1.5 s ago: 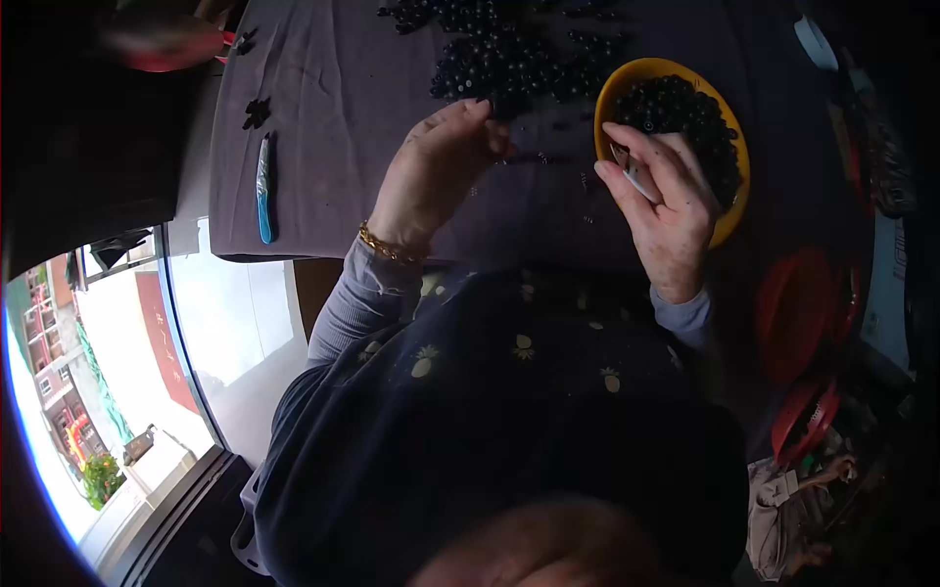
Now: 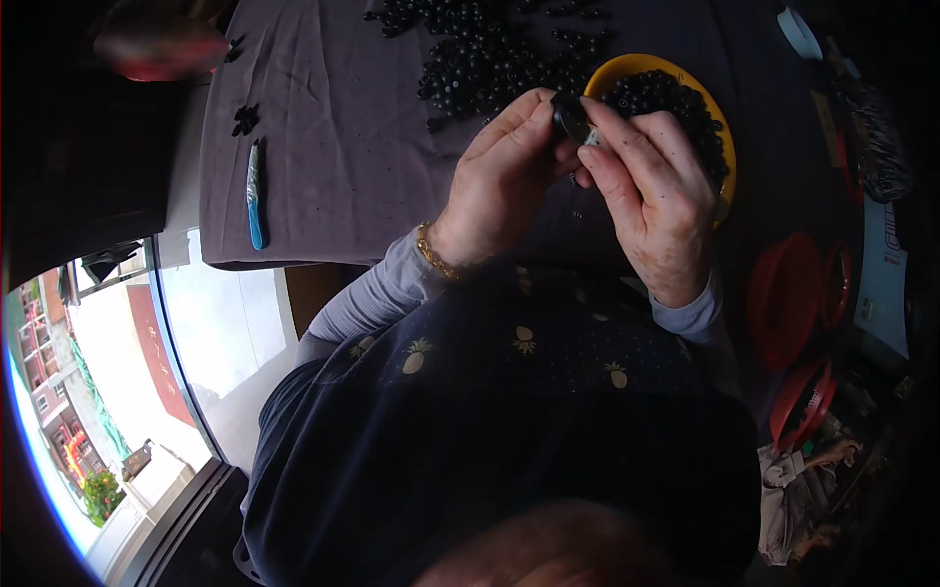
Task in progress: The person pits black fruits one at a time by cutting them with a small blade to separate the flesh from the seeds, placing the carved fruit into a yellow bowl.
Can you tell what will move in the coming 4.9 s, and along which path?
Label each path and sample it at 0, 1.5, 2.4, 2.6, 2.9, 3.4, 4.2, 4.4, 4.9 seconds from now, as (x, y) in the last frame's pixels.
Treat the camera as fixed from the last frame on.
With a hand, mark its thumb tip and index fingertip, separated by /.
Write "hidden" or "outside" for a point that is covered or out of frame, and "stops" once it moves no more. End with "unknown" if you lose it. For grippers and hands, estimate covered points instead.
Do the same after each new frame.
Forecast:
small blade with white handle: (590, 136) (572, 156) (585, 192) (602, 196) (609, 189) (598, 175) (598, 179) (598, 168) (601, 190)
black fruit: (568, 114) (552, 131) (567, 141) (586, 160) (585, 157) (577, 151) (574, 154) (580, 163) (590, 161)
left hand: (533, 101)/(573, 119) (525, 133)/(566, 124) (545, 134)/(576, 143) (572, 156)/(595, 163) (565, 144)/(593, 159) (558, 148)/(590, 148) (552, 150)/(586, 152) (558, 165)/(590, 160) (567, 157)/(592, 174)
right hand: (574, 156)/(586, 109) (563, 168)/(567, 110) (571, 195)/(572, 146) (586, 180)/(593, 146) (582, 188)/(592, 142) (591, 183)/(593, 136) (575, 193)/(595, 143) (578, 183)/(595, 139) (583, 182)/(595, 142)

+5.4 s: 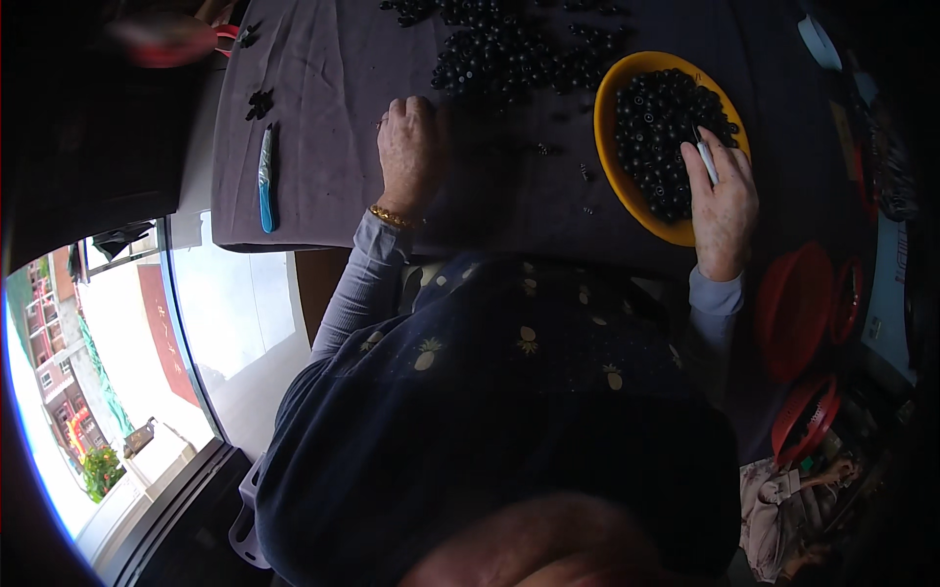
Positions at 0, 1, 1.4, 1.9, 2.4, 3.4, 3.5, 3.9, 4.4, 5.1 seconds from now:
small blade with white handle: (705, 156) (577, 206) (590, 187) (609, 154) (589, 158) (593, 154) (588, 156) (590, 158) (588, 164) (587, 169)
black fruit: hidden (554, 155) (577, 142) (568, 128) (570, 131) (567, 135) (564, 135) (567, 137) stops
left hand: (439, 113)/(427, 110) (534, 178)/(557, 155) (560, 148)/(591, 143) (545, 123)/(579, 123) (539, 122)/(579, 124) (532, 125)/(577, 127) (528, 120)/(575, 125) (529, 121)/(574, 130) (530, 129)/(576, 136) (532, 132)/(577, 136)
right hand: (689, 147)/(699, 131) (553, 191)/(548, 151) (582, 158)/(577, 123) (571, 163)/(589, 100) (566, 174)/(584, 117) (566, 171)/(585, 112) (566, 174)/(584, 116) (569, 174)/(586, 120) (581, 173)/(579, 119) (580, 179)/(583, 122)

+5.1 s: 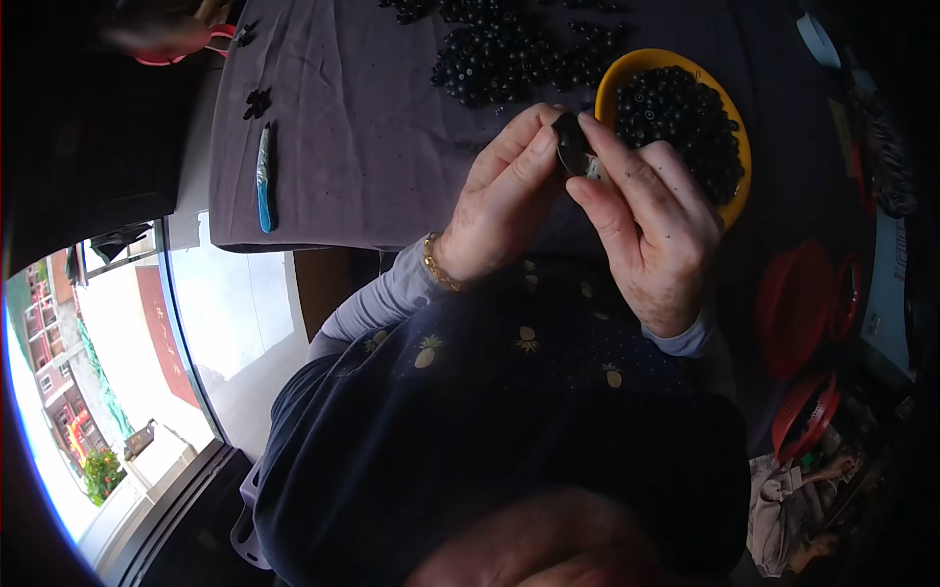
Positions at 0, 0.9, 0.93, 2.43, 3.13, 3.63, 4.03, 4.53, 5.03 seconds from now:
small blade with white handle: (592, 167) (636, 167) (641, 175) (601, 171) (608, 179) (611, 163) (598, 207) (610, 202) (698, 159)
black fruit: (570, 141) (566, 135) (567, 136) (573, 155) (579, 157) (582, 159) (577, 146) (604, 165) hidden
left hand: (537, 130)/(582, 134) (535, 123)/(584, 139) (533, 120)/(583, 137) (519, 142)/(588, 143) (546, 138)/(598, 141) (553, 137)/(603, 140) (549, 135)/(592, 150) (579, 151)/(609, 169) (478, 106)/(452, 95)
right hand: (585, 177)/(588, 120) (583, 185)/(610, 114) (587, 184)/(616, 111) (593, 179)/(587, 127) (598, 188)/(598, 126) (581, 182)/(596, 123) (582, 225)/(593, 156) (594, 182)/(610, 145) (679, 148)/(691, 134)

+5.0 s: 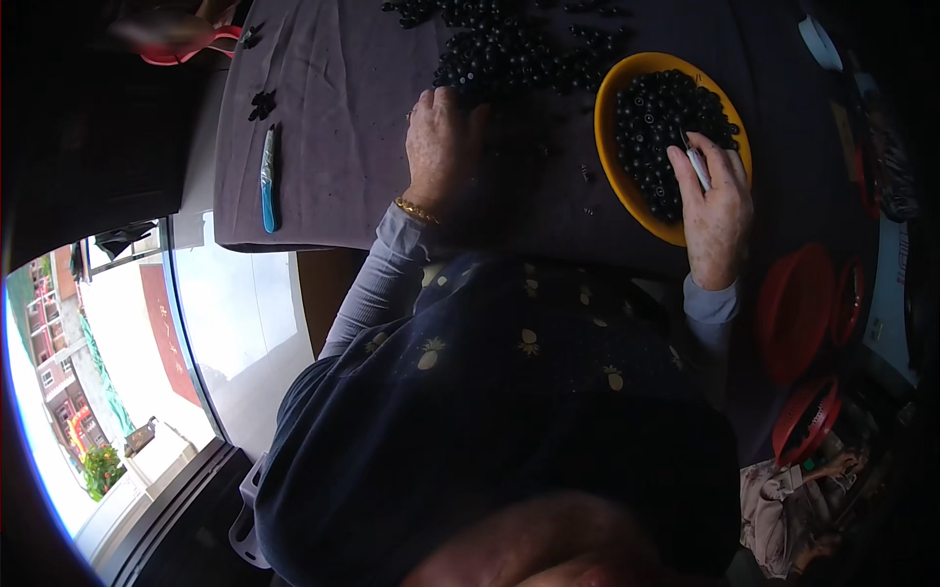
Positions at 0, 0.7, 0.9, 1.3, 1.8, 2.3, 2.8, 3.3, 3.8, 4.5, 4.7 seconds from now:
small blade with white handle: (696, 161) (630, 162) (626, 162) (595, 170) (601, 175) (596, 155) (595, 155) (601, 154) (597, 157) (579, 173) (596, 168)
black fruit: hidden hidden hidden (552, 137) (577, 133) (578, 131) (578, 132) (573, 131) (575, 136) (569, 127) (585, 139)
left hand: (478, 110)/(453, 99) (465, 106)/(449, 100) (465, 105)/(449, 99) (525, 148)/(561, 133) (554, 128)/(586, 131) (550, 121)/(591, 119) (549, 122)/(583, 120) (542, 119)/(581, 122) (545, 126)/(583, 133) (549, 120)/(574, 134) (560, 127)/(585, 136)
right hand: (677, 150)/(689, 136) (613, 160)/(620, 139) (602, 161)/(616, 137) (562, 168)/(561, 121) (572, 159)/(588, 116) (575, 170)/(597, 117) (575, 173)/(593, 120) (578, 170)/(598, 121) (572, 176)/(592, 123) (575, 181)/(576, 127) (582, 166)/(592, 124)

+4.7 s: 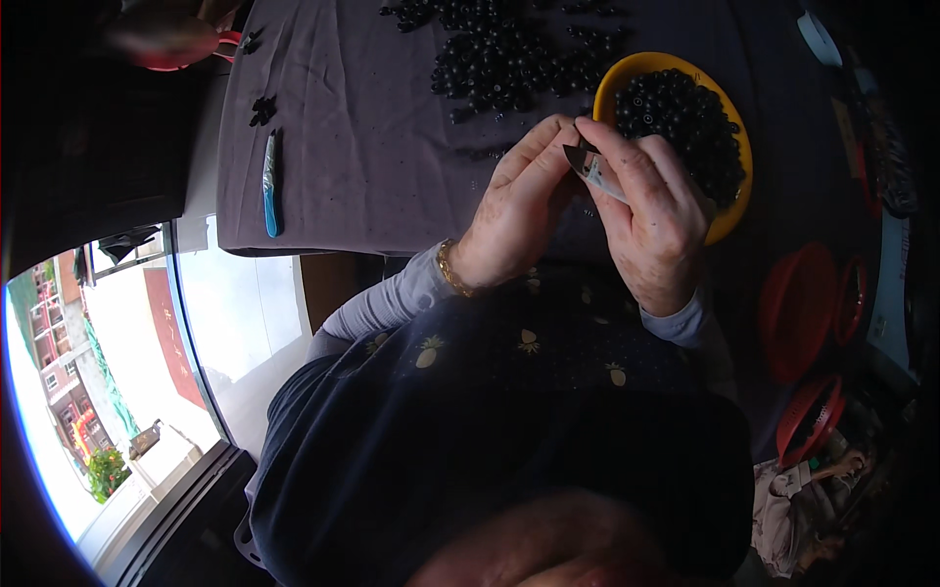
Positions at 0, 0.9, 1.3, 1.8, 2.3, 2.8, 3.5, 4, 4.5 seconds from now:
small blade with white handle: (593, 170) (587, 147) (549, 182) (580, 167) (594, 156) (588, 175) (576, 176) (603, 188) (697, 154)
black fruit: hidden hidden (547, 152) (571, 134) (567, 126) (559, 139) (552, 130) (595, 158) hidden
left hand: (558, 129)/(583, 138) (493, 128)/(484, 117) (533, 150)/(552, 152) (550, 125)/(585, 122) (538, 115)/(581, 117) (529, 140)/(571, 135) (519, 115)/(564, 125) (558, 158)/(597, 146) (432, 83)/(420, 78)
right hand: (580, 168)/(589, 126) (590, 168)/(595, 127) (551, 184)/(552, 137) (576, 154)/(584, 114) (580, 167)/(588, 116) (586, 187)/(584, 132) (574, 187)/(566, 134) (593, 177)/(594, 135) (678, 148)/(688, 132)

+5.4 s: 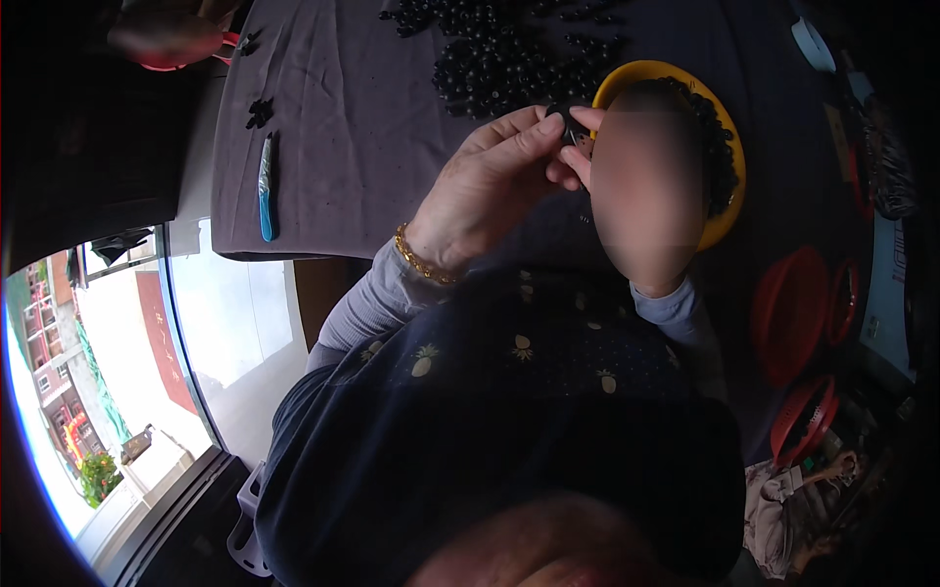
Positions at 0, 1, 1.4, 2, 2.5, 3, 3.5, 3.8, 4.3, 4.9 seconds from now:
small blade with white handle: (579, 138) (600, 155) (601, 160) (607, 157) (604, 160) (593, 190) (648, 177) (704, 171) (691, 168) (586, 168)
black fruit: (561, 123) (583, 136) (582, 139) (579, 143) (581, 151) (573, 144) (570, 146) hidden hidden hidden
left hand: (541, 122)/(568, 126) (554, 124)/(590, 131) (557, 128)/(594, 134) (543, 128)/(586, 152) (554, 136)/(592, 157) (546, 133)/(581, 147) (564, 155)/(562, 155) (437, 107)/(431, 99) (452, 122)/(448, 111) (541, 148)/(580, 144)
right hand: (572, 150)/(586, 104) (575, 171)/(596, 117) (576, 173)/(597, 120) (590, 173)/(599, 125) (585, 178)/(598, 132) (569, 197)/(580, 136) (632, 167)/(643, 141) (690, 165)/(702, 157) (674, 158)/(684, 142) (570, 174)/(576, 125)

